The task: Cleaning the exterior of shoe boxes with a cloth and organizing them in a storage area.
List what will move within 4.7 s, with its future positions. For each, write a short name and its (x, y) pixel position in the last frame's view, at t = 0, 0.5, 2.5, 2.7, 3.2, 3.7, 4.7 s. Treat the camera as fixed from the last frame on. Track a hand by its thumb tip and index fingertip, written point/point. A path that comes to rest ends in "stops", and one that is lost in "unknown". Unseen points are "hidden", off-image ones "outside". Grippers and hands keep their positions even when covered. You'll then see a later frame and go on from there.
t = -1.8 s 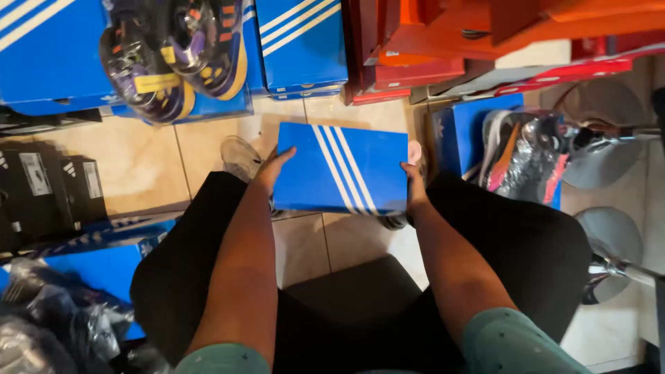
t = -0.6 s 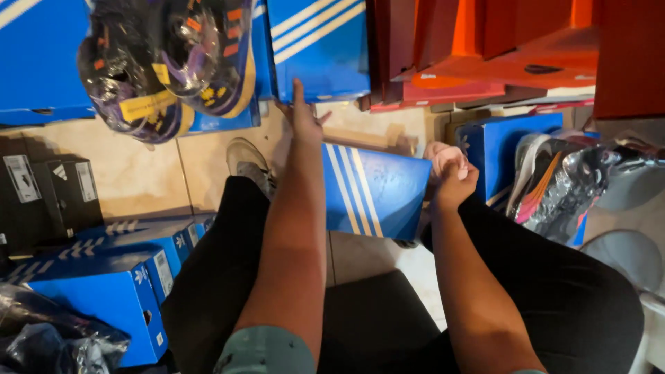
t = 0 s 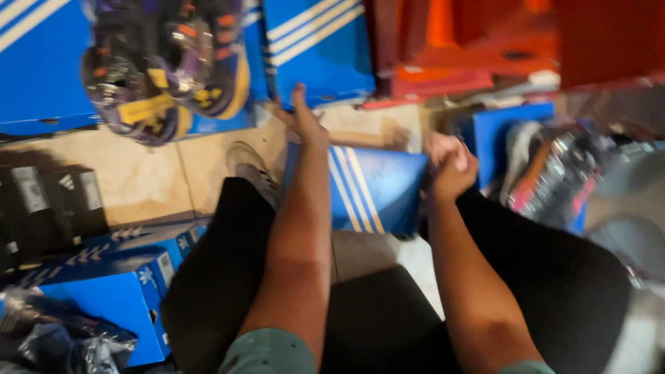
blue Adidas shoe box: (320, 44) (324, 89) outside outside outside outside outside
pink cloth: (447, 153) (475, 166) outside outside outside outside outside
left hand: (298, 80)/(276, 93) (292, 120)/(266, 131) outside outside outside outside (385, 368)/(375, 314)
right hand: (453, 152)/(460, 146) (498, 182)/(511, 183) outside outside outside outside outside

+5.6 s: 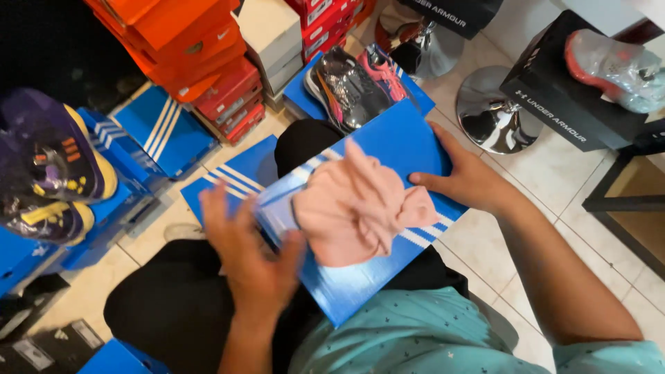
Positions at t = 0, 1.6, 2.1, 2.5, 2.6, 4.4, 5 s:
blue Adidas shoe box: (359, 208) (345, 237) (361, 229) (343, 213) (345, 214) (347, 196) (348, 192)
pink cloth: (356, 206) (184, 263) (296, 355) (397, 296) (383, 311) (266, 334) (306, 122)
left hand: (303, 231)/(275, 203) (213, 235)/(225, 238) (323, 359)/(315, 369) (362, 337)/(370, 333) (356, 350)/(367, 348) (270, 280)/(256, 246) (314, 150)/(295, 96)
right hand: (414, 179)/(430, 121) (399, 218)/(412, 148) (408, 203)/(406, 142) (407, 204)/(410, 140) (408, 203)/(413, 138) (411, 101)/(408, 89) (412, 116)/(406, 108)

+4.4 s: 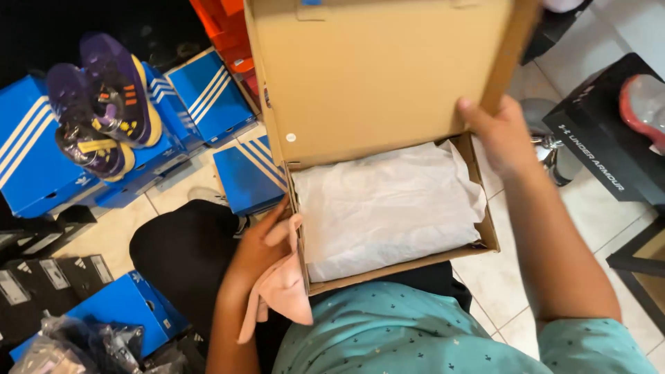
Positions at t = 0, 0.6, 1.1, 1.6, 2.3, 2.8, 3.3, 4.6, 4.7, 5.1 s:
blue Adidas shoe box: (384, 182) (386, 179) (383, 179) (379, 180) (390, 197) (416, 227) (401, 220) (247, 140) (246, 145) (265, 154)
pink cloth: (281, 286) (370, 100) (394, 89) (463, 73) (153, 201) (279, 198) (292, 207) (117, 224) (115, 221) (119, 207)
left hand: (294, 241)/(289, 207) (369, 129)/(368, 75) (405, 95)/(408, 87) (491, 95)/(496, 85) (158, 205)/(173, 182) (264, 194)/(289, 172) (302, 236)/(311, 208) (83, 229)/(99, 212) (84, 224)/(98, 208) (97, 208)/(102, 194)
right hand: (468, 107)/(467, 96) (465, 121)/(460, 113) (459, 120)/(449, 124) (454, 124)/(450, 122) (477, 166)/(469, 144) (508, 216)/(490, 189) (467, 223)/(480, 160) (281, 117)/(292, 116) (277, 122)/(289, 123) (294, 133)/(303, 119)

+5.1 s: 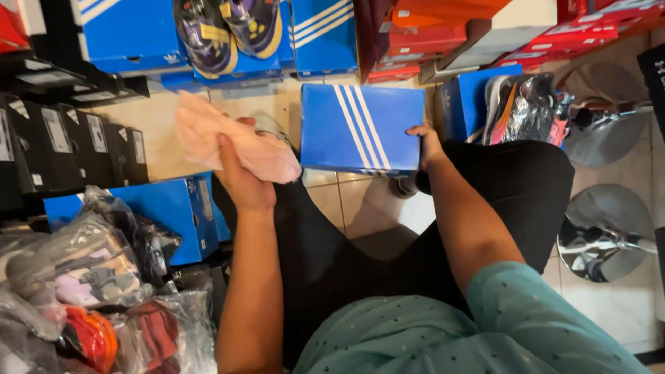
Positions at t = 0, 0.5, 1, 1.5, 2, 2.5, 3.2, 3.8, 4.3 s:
blue Adidas shoe box: (362, 129) (372, 153) stops
blue Adidas shoe box: (323, 29) (323, 29) (334, 26) (341, 28) (347, 21) (350, 16) (349, 11) (349, 13) (347, 49)
pink cloth: (234, 140) (394, 83) (388, 103) (394, 101) (391, 99) (389, 102) (383, 89) (388, 68) (510, 75)
left hand: (217, 133)/(221, 114) (368, 51)/(376, 85) (329, 39)/(332, 55) (322, 41)/(321, 67) (336, 50)/(332, 57) (330, 32)/(321, 51) (333, 38)/(319, 40) (336, 45)/(312, 42) (322, 105)/(292, 91)
right hand: (405, 126)/(416, 113) (396, 102)/(398, 95) (408, 116)/(402, 101) (406, 121)/(405, 99) (404, 117)/(402, 94) (401, 120)/(398, 102) (398, 107)/(394, 86) (401, 96)/(404, 72) (489, 121)/(523, 92)

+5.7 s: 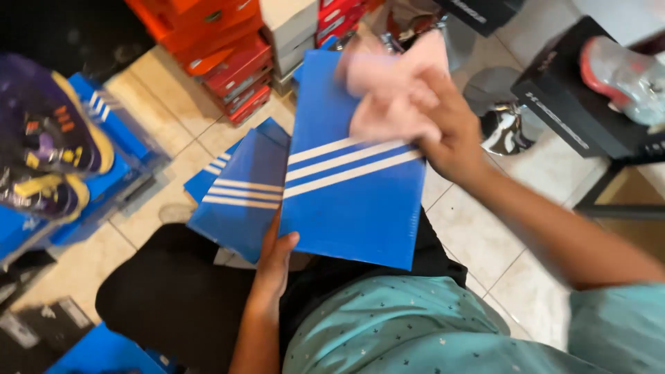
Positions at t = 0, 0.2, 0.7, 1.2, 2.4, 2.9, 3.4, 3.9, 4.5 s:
blue Adidas shoe box: (353, 166) (353, 154) (341, 143) (370, 158) (356, 164) (349, 168) (364, 167) (377, 158) (352, 152)
pink cloth: (393, 88) (425, 139) (433, 110) (462, 95) (270, 174) (309, 78) (446, 88) (452, 111) (484, 174)
left hand: (298, 234)/(286, 198) (297, 232)/(284, 188) (292, 227)/(292, 190) (300, 242)/(300, 194) (308, 222)/(274, 194) (300, 231)/(271, 197) (298, 240)/(290, 205) (318, 211)/(304, 184) (342, 199)/(288, 180)
right hand: (408, 144)/(413, 113) (412, 194)/(426, 168) (410, 158)/(398, 147) (486, 69)/(466, 82) (268, 172)/(286, 160) (320, 61)/(335, 58) (456, 95)/(447, 101) (448, 151)/(463, 128) (446, 192)/(456, 183)

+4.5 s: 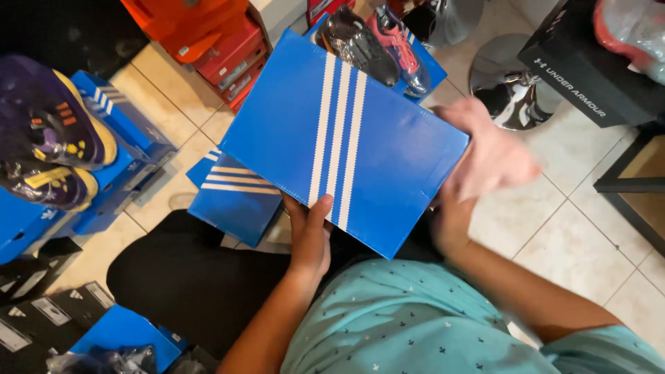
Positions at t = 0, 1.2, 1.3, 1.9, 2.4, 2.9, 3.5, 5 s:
blue Adidas shoe box: (343, 140) (348, 170) (338, 180) (289, 177) (243, 174) (249, 169) (244, 184) (314, 175)
pink cloth: (486, 154) (423, 183) (337, 198) (179, 183) (193, 304) (154, 245) (157, 102) (400, 208)
left hand: (334, 190)/(279, 173) (293, 189)/(297, 153) (290, 189)/(295, 155) (194, 204)/(211, 159) (106, 214)/(135, 149) (128, 235)/(92, 151) (132, 259)/(111, 173) (267, 210)/(244, 169)
right hand: (446, 176)/(457, 165) (420, 216)/(406, 161) (337, 223)/(333, 218) (215, 182)/(171, 179) (212, 311)/(203, 322) (163, 239)/(143, 247) (175, 119)/(150, 99) (358, 166)/(354, 115)

